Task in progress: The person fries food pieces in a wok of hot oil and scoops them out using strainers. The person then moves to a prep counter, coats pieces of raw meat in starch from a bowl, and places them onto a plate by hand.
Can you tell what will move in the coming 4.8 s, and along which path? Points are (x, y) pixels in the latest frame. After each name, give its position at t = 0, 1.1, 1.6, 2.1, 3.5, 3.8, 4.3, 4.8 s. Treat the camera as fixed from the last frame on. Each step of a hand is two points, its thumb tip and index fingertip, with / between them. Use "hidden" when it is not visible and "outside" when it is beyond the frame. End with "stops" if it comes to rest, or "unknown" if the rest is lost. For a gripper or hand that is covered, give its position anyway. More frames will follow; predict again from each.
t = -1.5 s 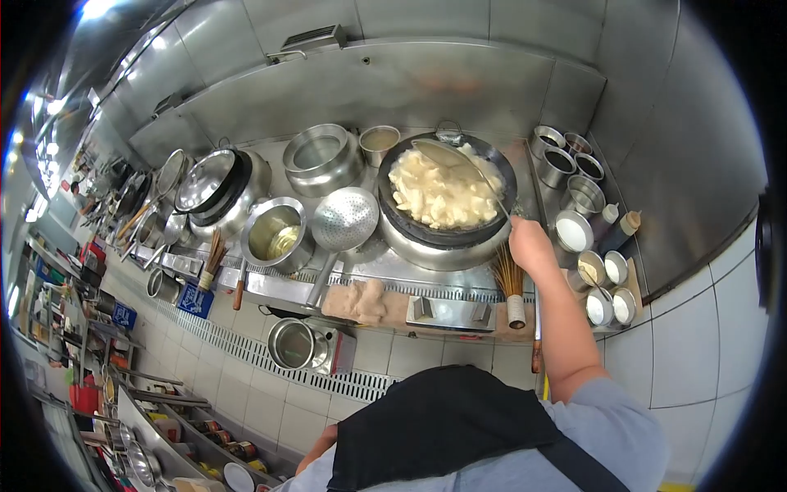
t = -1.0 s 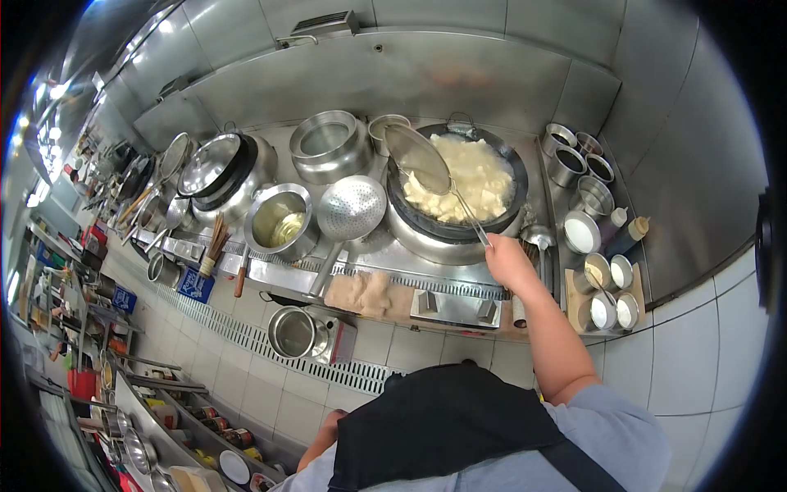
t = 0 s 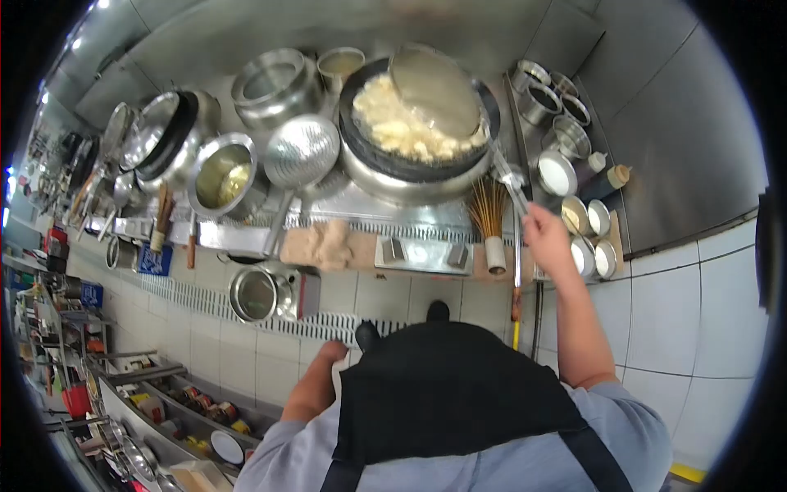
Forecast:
wire mesh strainer: (435, 92) (430, 50) (434, 57) (446, 54) (464, 96) (445, 100) (453, 93) (473, 73)
perforated steel skimmer: (301, 151) (301, 151) (301, 151) (301, 151) (291, 161) (277, 146) (288, 111) (329, 97)
batch of pale fried food pieces: (406, 123) (406, 123) (406, 123) (406, 123) (406, 123) (405, 116) (415, 111) (468, 75)
left hand: (346, 350)/(342, 351) (420, 276)/(427, 276) (341, 362)/(345, 360) (250, 267)/(245, 264) (314, 264)/(310, 251) (301, 259)/(297, 241) (299, 226)/(298, 212) (329, 197)/(328, 185)
right hand: (527, 219)/(524, 210) (532, 134)/(525, 134) (517, 110)/(507, 103) (538, 136)/(532, 125) (522, 173)/(524, 176) (507, 166)/(505, 170) (507, 170)/(503, 169) (528, 161)/(529, 162)

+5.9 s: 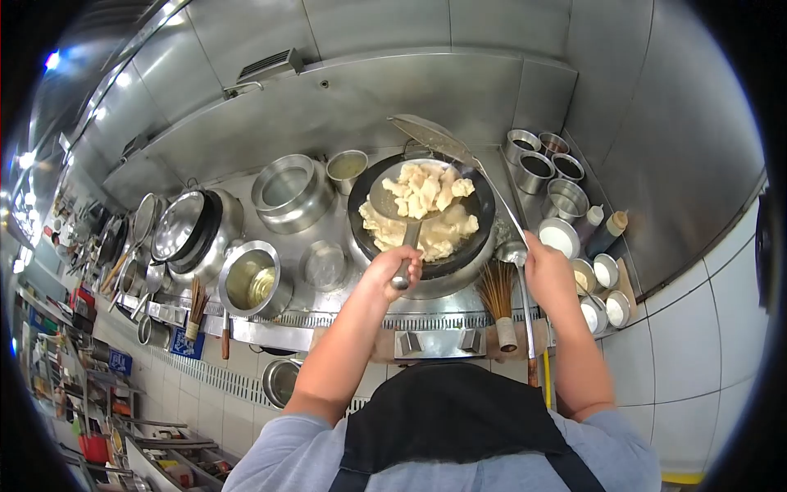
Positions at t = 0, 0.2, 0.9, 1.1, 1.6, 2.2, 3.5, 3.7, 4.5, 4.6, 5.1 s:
wire mesh strainer: (433, 139) (423, 156) (472, 179) (460, 203) (432, 220) (448, 206) (429, 154) (417, 154) (432, 139) (446, 140) (437, 154)
perforated steel skimmer: (416, 191) (416, 197) (377, 168) (369, 157) (363, 161) (346, 189) (417, 190) (409, 192) (400, 202) (398, 200) (403, 194)
batch of pale fried food pieces: (425, 189) (422, 198) (376, 169) (368, 156) (363, 162) (346, 190) (419, 189) (411, 191) (402, 200) (399, 199) (395, 194)
left hand: (417, 252)/(418, 252) (413, 261)/(417, 259) (363, 239)/(369, 237) (355, 232)/(361, 230) (350, 238)/(355, 236) (336, 268)/(342, 264) (413, 255)/(410, 257) (407, 256)/(402, 259) (393, 273)/(396, 270) (397, 268)/(399, 266) (412, 245)/(408, 248)
right hand: (529, 254)/(526, 235) (518, 259)/(514, 242) (532, 246)/(530, 244) (516, 272)/(518, 272) (497, 277)/(500, 275) (510, 273)/(509, 267) (514, 263)/(511, 247) (512, 261)/(509, 244) (533, 256)/(527, 235) (535, 266)/(529, 246) (503, 289)/(493, 278)

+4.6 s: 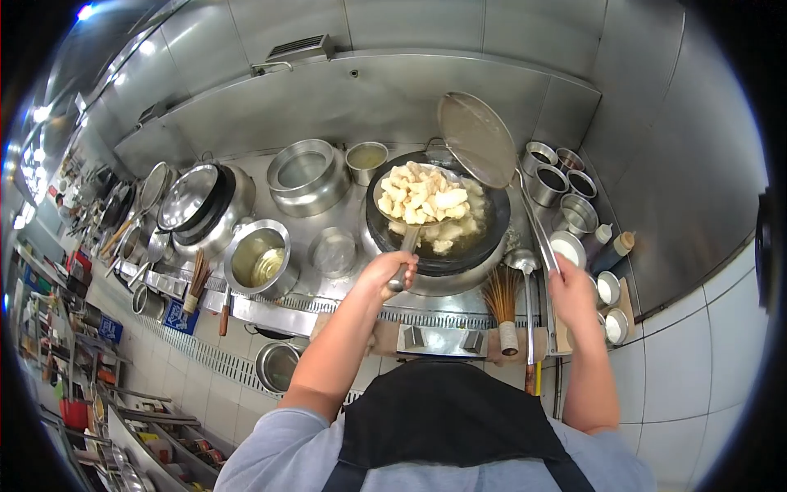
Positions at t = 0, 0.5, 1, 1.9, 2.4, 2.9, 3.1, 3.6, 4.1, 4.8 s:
wire mesh strainer: (477, 140) (467, 152) (468, 169) (489, 188) (431, 211) (474, 199) (494, 181) (449, 178) (461, 145) (447, 136)
perforated steel skimmer: (419, 194) (425, 189) (417, 190) (395, 169) (385, 159) (386, 187) (401, 201) (444, 198) (438, 190) (434, 191)
batch of pale fried food pieces: (421, 193) (417, 188) (408, 190) (395, 167) (385, 157) (386, 187) (402, 200) (445, 199) (439, 189) (434, 191)
left hand: (414, 259)/(415, 257) (431, 239)/(426, 241) (417, 242)/(416, 244) (376, 239)/(381, 238) (367, 231)/(373, 230) (371, 259)/(375, 256) (390, 263)/(390, 264) (439, 246)/(434, 249) (422, 254)/(422, 254) (418, 256)/(419, 255)
right hand: (549, 271)/(545, 251) (516, 290)/(508, 278) (559, 308)/(551, 290) (530, 263)/(528, 262) (484, 275)/(487, 276) (528, 275)/(527, 267) (545, 266)/(542, 261) (493, 294)/(496, 270) (533, 257)/(533, 241) (529, 258)/(528, 241)

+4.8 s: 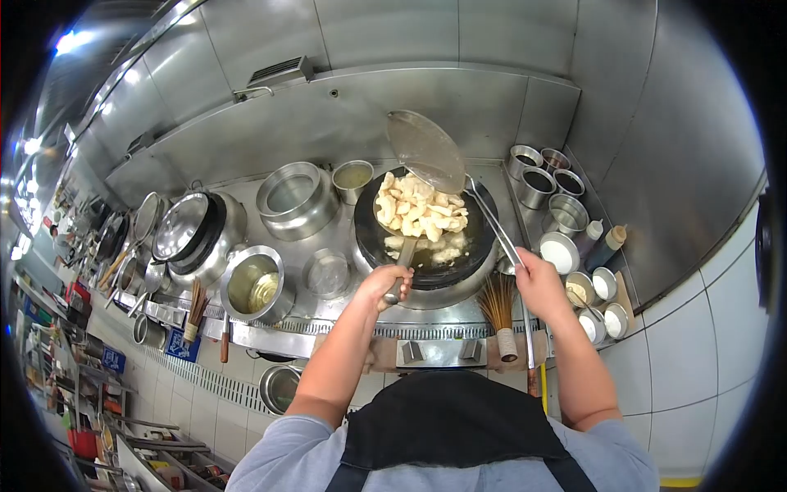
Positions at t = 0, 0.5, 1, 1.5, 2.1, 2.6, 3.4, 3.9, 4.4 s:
wire mesh strainer: (427, 151) (423, 141) (407, 165) (412, 148) (422, 145) (480, 157) (431, 217) (442, 201) (466, 217)
perforated steel skimmer: (419, 207) (418, 206) (412, 203) (413, 203) (409, 207) (398, 200) (374, 171) (367, 179) (366, 183)
batch of pale fried food pieces: (419, 207) (418, 206) (412, 204) (414, 203) (411, 207) (400, 197) (374, 170) (367, 178) (366, 181)
left hand: (408, 272)/(410, 271) (409, 269)/(410, 269) (406, 265)/(406, 266) (404, 268)/(406, 266) (397, 278)/(397, 276) (378, 269)/(384, 267) (353, 249)/(359, 245) (352, 257)/(359, 254) (351, 260)/(358, 256)
right hand: (518, 265)/(516, 248) (520, 260)/(517, 243) (517, 278)/(512, 261) (519, 270)/(516, 251) (522, 263)/(519, 245) (537, 247)/(537, 233) (470, 276)/(476, 277) (500, 259)/(503, 254) (555, 250)/(552, 247)

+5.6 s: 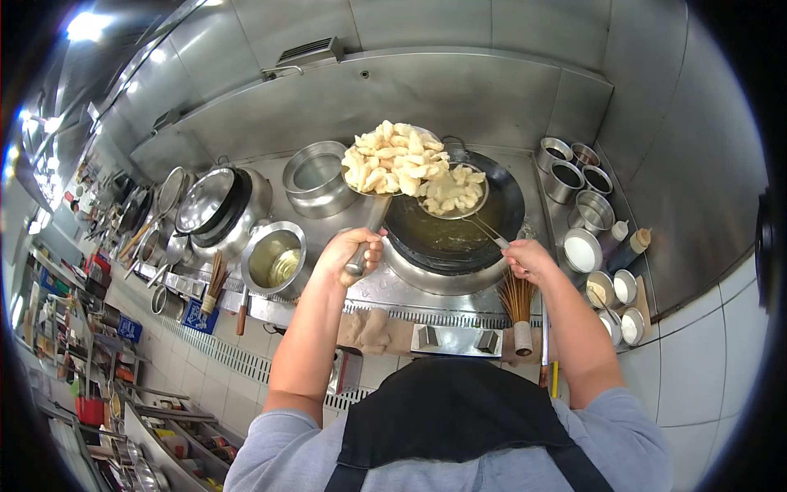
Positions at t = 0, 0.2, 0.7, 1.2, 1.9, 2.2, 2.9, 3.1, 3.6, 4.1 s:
wire mesh strainer: (453, 191) (460, 187) (437, 204) (433, 219) (475, 204) (472, 188) (475, 184) (470, 183) (450, 191) (438, 178)
perforated steel skimmer: (395, 160) (391, 161) (392, 160) (395, 166) (379, 181) (359, 195) (333, 248) (336, 260) stops
batch of pale fried food pieces: (395, 159) (391, 158) (392, 159) (395, 165) (379, 179) (359, 194) (333, 246) (336, 258) stops
left hand: (374, 234)/(382, 233) (373, 236)/(381, 234) (370, 235)/(378, 234) (372, 240)/(381, 239) (361, 253)/(370, 251) (346, 269)/(354, 265) (335, 313)/(341, 310) (342, 322)/(347, 319) stops
right hand: (505, 253)/(507, 248) (515, 251)/(516, 248) (501, 268)/(504, 267) (502, 294)/(504, 294) (518, 273)/(523, 274) (516, 262)/(517, 259) (533, 261)/(533, 258) (533, 264)/(530, 261) (514, 273)/(513, 272) (496, 285)/(494, 282)

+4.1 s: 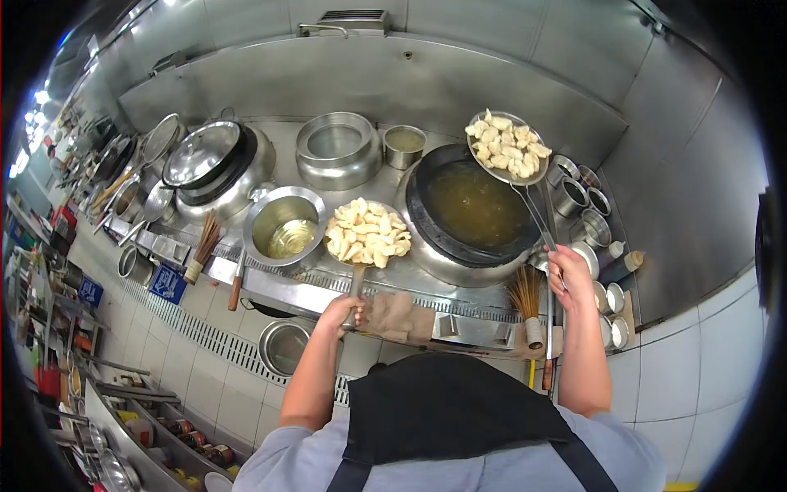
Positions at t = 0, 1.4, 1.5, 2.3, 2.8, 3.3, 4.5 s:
wire mesh strainer: (508, 148) (395, 183) (380, 195) (374, 187) (369, 182) (403, 170) (536, 194)
left hand: (361, 301)/(364, 298) (334, 314)/(344, 322) (339, 311)/(347, 317) (350, 313)/(351, 313) (352, 314)/(353, 312) (348, 310)/(351, 310) (351, 222)/(344, 221)
right hand: (552, 253)/(549, 251) (477, 289)/(470, 277) (468, 290)/(460, 279) (460, 280)/(460, 267) (445, 297)/(448, 279) (463, 285)/(465, 269) (555, 295)/(556, 291)

